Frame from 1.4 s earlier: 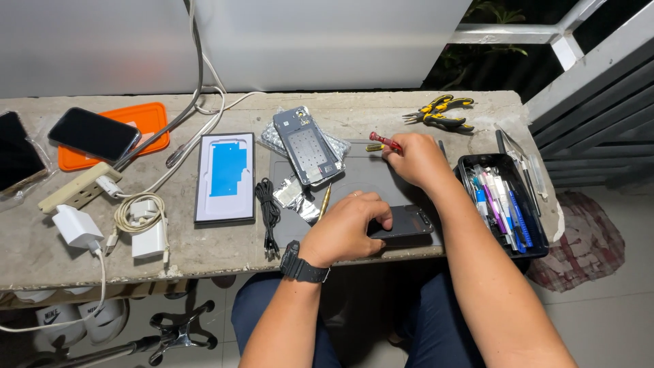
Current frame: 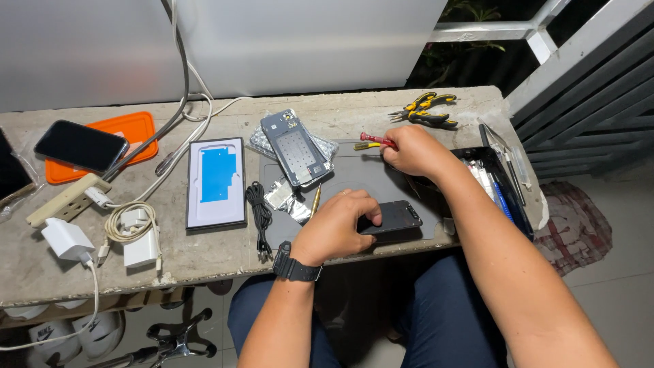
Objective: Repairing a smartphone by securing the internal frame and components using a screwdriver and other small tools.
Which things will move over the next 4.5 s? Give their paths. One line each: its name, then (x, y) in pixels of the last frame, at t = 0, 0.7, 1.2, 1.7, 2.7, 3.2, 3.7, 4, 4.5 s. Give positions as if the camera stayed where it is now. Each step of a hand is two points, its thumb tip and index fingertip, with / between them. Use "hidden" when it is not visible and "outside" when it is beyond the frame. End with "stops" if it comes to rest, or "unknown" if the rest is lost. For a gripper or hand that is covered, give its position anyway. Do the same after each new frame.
red precision screwdriver: (380, 141) (450, 162) (435, 160) (435, 152) (438, 157) (419, 178) (443, 153) (420, 150) (381, 168)
black smartphone body with screen: (388, 218) (363, 175) (377, 167) (377, 175) (379, 171) (374, 177) (390, 164) (370, 161) (349, 167)
left hand: (372, 240)/(374, 227) (348, 179)/(344, 177) (368, 182)/(366, 178) (374, 184)/(358, 175) (368, 183)/(348, 186) (363, 186)/(351, 188) (372, 187)/(349, 165) (339, 174)/(313, 157) (345, 174)/(318, 157)
right hand: (388, 152)/(391, 155) (429, 152)/(417, 154) (408, 158)/(403, 141) (419, 165)/(410, 156) (420, 174)/(411, 163) (396, 188)/(395, 179) (427, 165)/(423, 164) (409, 162)/(403, 157) (379, 179)/(367, 166)

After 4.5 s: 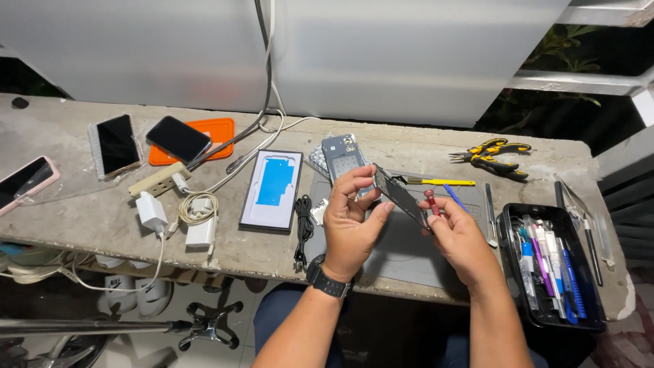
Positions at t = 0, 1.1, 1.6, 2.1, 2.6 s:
red precision screwdriver: (433, 204) (494, 198) (491, 203) stops
black smartphone body with screen: (400, 197) (392, 251) (408, 248) (408, 243) (407, 243)
left hand: (393, 203)/(370, 182) (411, 223)/(412, 179) (426, 238)/(436, 208) (429, 246)/(445, 216) (427, 246)/(445, 217)
right hand: (430, 215)/(419, 200) (478, 208)/(482, 190) (471, 209)/(532, 174) (470, 215)/(519, 180) (470, 213)/(517, 179)

